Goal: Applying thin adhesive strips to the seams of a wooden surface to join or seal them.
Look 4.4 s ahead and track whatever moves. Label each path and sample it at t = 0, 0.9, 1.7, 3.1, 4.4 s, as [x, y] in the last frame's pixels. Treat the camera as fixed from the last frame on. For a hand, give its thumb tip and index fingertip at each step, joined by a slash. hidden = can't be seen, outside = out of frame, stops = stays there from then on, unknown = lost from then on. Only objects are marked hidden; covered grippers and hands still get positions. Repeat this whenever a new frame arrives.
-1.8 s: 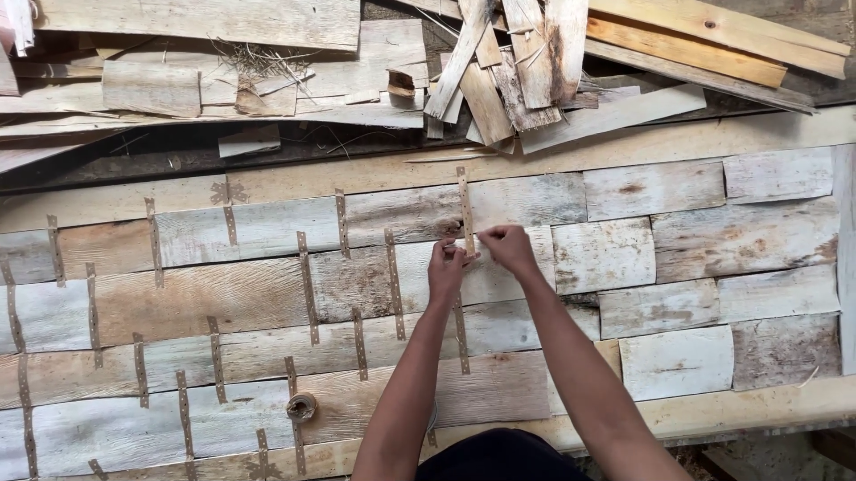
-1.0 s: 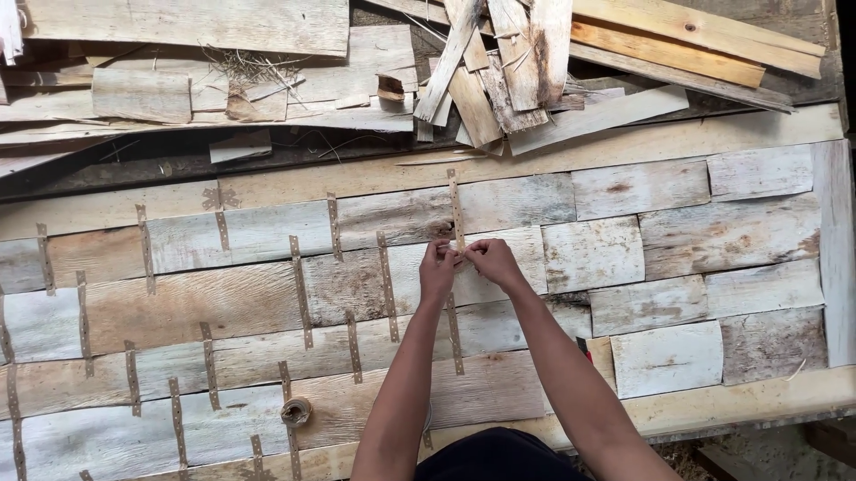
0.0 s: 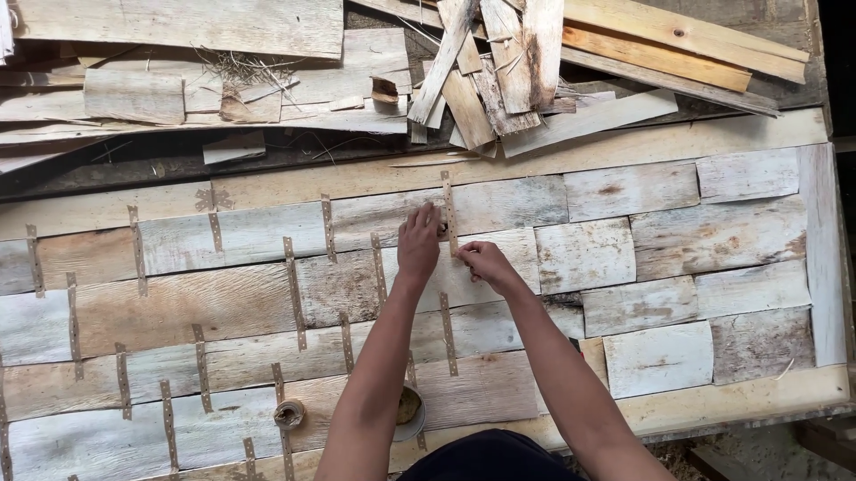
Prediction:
left hand: [431, 231]/[437, 212] [434, 216]/[439, 211] [433, 219]/[440, 181] [441, 212]/[447, 194] [442, 234]/[449, 214]

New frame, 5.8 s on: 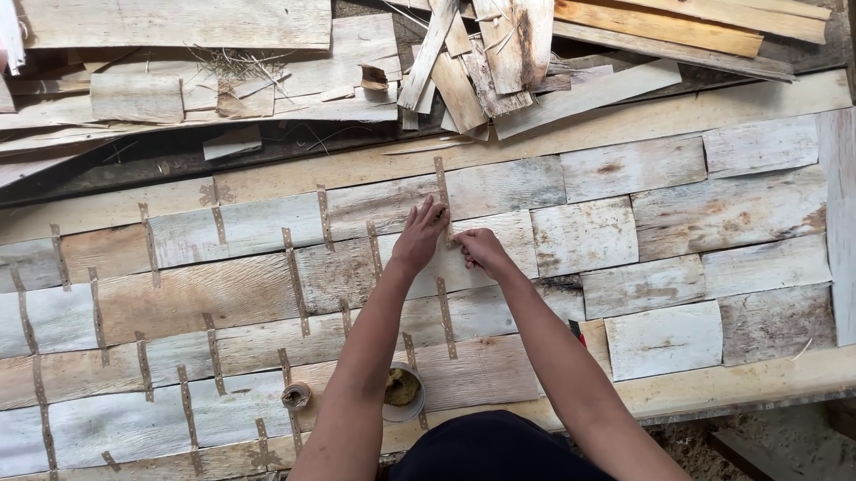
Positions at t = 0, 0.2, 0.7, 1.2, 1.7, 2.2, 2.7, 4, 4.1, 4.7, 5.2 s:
left hand: [431, 235]/[449, 215] [432, 238]/[450, 220] [439, 245]/[453, 230] [442, 248]/[452, 227] [443, 255]/[452, 235] [448, 264]/[456, 240] [452, 260]/[459, 234] [454, 257]/[458, 226] stops
right hand: [455, 239]/[452, 240] [455, 238]/[452, 241] [456, 232]/[457, 242] [464, 238]/[455, 243] [473, 258]/[464, 256] [468, 245]/[444, 220] [460, 226]/[444, 204] [441, 188]/[435, 164] [444, 189]/[435, 173] [449, 189]/[439, 178] [444, 209]/[440, 178]

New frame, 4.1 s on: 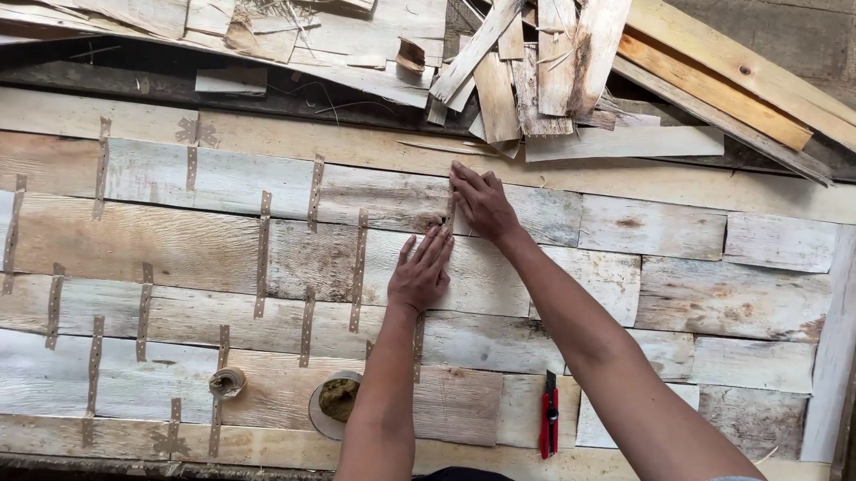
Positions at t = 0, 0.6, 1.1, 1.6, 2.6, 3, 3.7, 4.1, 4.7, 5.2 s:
right hand: [451, 193]/[445, 173] [456, 194]/[449, 179] [445, 214]/[450, 180] [449, 210]/[452, 182] [449, 219]/[452, 180] [446, 217]/[452, 179] [447, 227]/[452, 180] [449, 235]/[453, 180] stops

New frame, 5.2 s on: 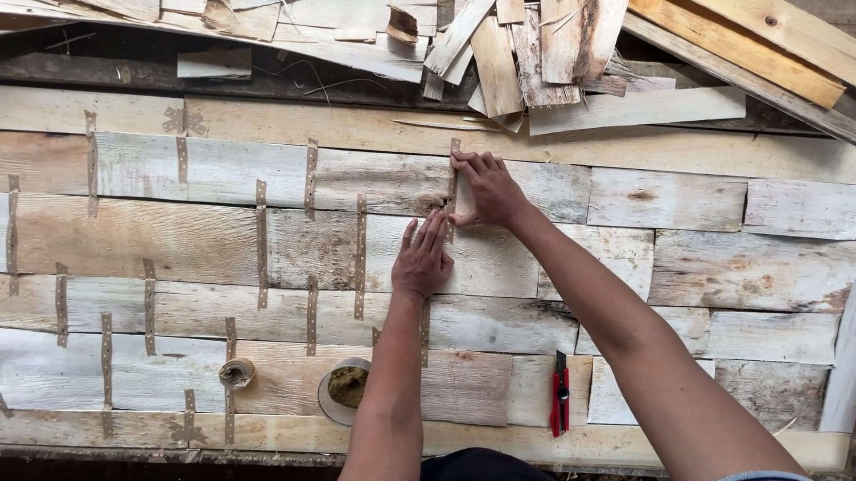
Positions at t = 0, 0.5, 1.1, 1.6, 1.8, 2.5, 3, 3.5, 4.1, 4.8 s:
roll of brown tape: [237, 374] [237, 374] [237, 374] [237, 374] [237, 374] [237, 374] [225, 373] [237, 362] [246, 357] [371, 420]
small bowl with sponge: [346, 390] [346, 390] [346, 390] [346, 390] [346, 390] [346, 390] [346, 390] [344, 392] [381, 397] [398, 397]
red utility knife: [560, 394] [560, 394] [560, 394] [560, 394] [560, 394] [556, 385] [601, 378] [599, 411] stops
left hand: [443, 255]/[449, 219] [443, 255]/[453, 218] [443, 253]/[450, 224] [440, 251]/[439, 234] [436, 247]/[437, 233] [343, 328]/[350, 352] [252, 398]/[252, 389] [239, 399]/[216, 371] [246, 388]/[232, 356] [375, 447]/[385, 431]
right hand: [453, 222]/[453, 165] [451, 210]/[450, 163] [465, 163]/[458, 146] [475, 201]/[481, 197] [504, 260]/[508, 261] [540, 394]/[565, 379] [589, 392]/[617, 385] [360, 407]/[377, 389] [402, 410]/[405, 396] [521, 416]/[529, 405]

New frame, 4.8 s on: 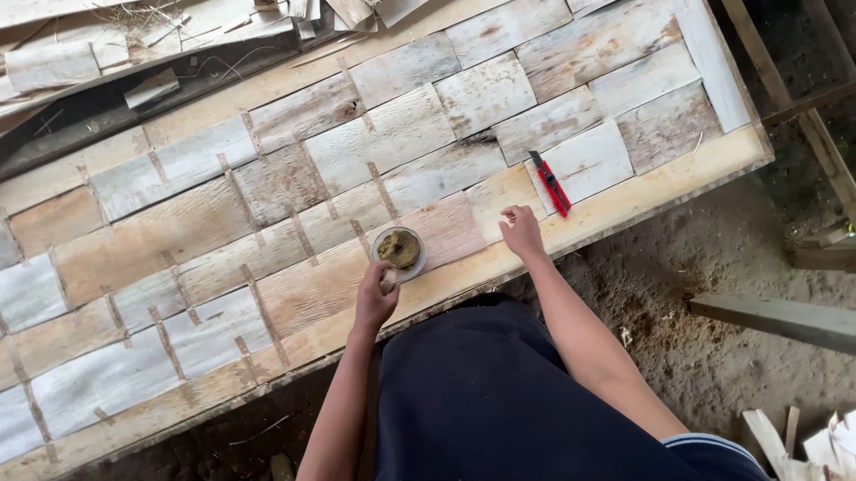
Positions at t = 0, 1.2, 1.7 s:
left hand: [396, 286]/[394, 265] [476, 246]/[479, 233] [491, 236]/[481, 204]
right hand: [500, 225]/[502, 215] [536, 212]/[543, 203] [538, 211]/[552, 208]

